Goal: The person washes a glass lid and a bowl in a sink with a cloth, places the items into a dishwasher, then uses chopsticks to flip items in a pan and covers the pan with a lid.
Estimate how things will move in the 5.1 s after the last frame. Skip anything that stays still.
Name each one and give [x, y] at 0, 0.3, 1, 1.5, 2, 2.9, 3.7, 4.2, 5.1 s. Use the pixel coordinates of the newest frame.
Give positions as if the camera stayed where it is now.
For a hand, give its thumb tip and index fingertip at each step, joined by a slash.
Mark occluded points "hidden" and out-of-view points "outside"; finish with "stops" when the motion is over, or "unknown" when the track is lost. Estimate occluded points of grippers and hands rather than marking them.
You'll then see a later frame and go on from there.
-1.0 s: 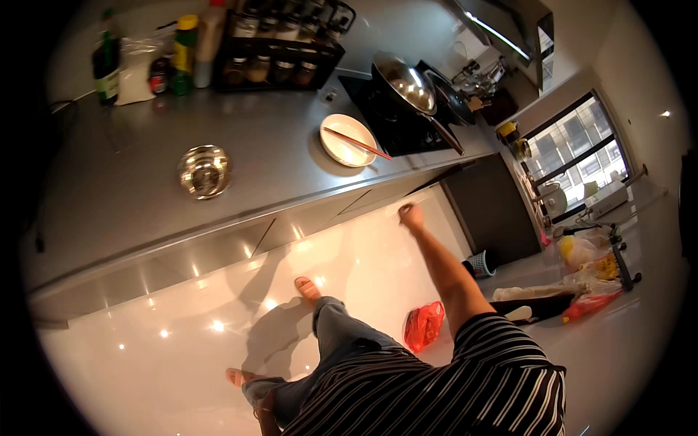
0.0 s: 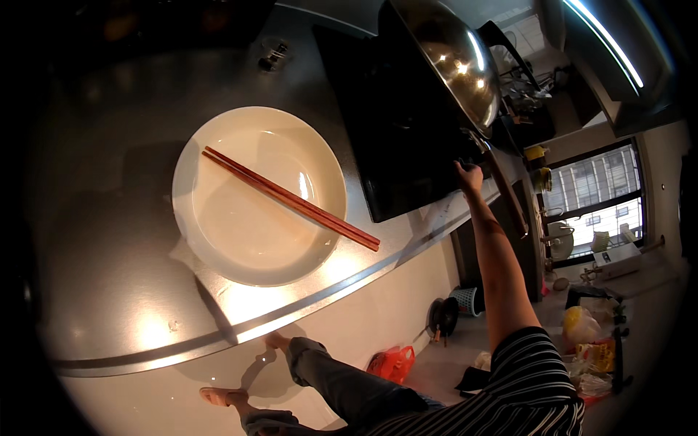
left hand: [276, 433]/outside [268, 433]/outside [276, 431]/outside [278, 429]/outside [276, 428]/outside [278, 428]/[265, 434] outside outside [183, 435]/[179, 394]
right hand: [455, 162]/[461, 168] [454, 162]/[460, 167] [455, 162]/[462, 168] [454, 162]/[461, 166] [455, 161]/[462, 162] [462, 162]/[469, 161] [217, 397]/[214, 395] [44, 271]/[58, 240] outside

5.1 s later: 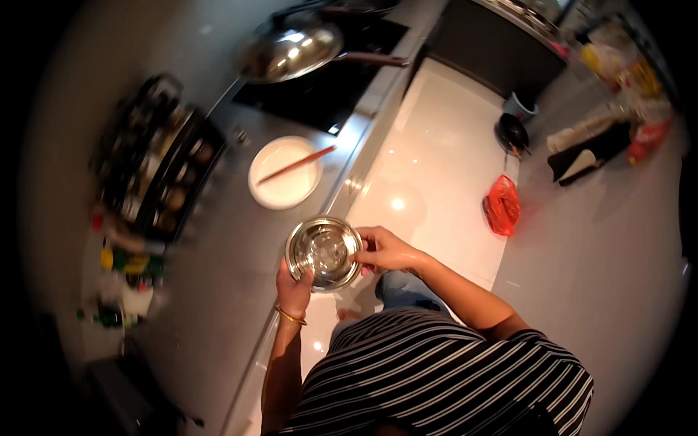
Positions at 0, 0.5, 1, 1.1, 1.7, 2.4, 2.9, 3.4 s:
small stainless steel bowl: [324, 253] [448, 152] [447, 66] [446, 62] [453, 70] [491, 95] [487, 110] [452, 83]
dishwasher door: hidden [464, 46] [448, 23] [445, 29] [440, 26] [452, 54] [451, 66] [459, 64]
wire dishwasher rack: hidden hidden hidden hidden hidden [417, 48] [420, 47] [440, 60]
left hand: [310, 270]/[299, 250] [446, 151]/[443, 143] [444, 54]/[441, 54] [442, 51]/[438, 52] [450, 58]/[447, 61] [485, 92]/[481, 93] [479, 105]/[475, 108] [456, 75]/[446, 68]
right hand: [353, 258]/[342, 242] [493, 161]/[488, 159] [506, 173]/[505, 176] [514, 158]/[512, 161] [466, 42]/[463, 42] [423, 44]/[416, 38] [430, 46]/[427, 42] [469, 67]/[465, 62]

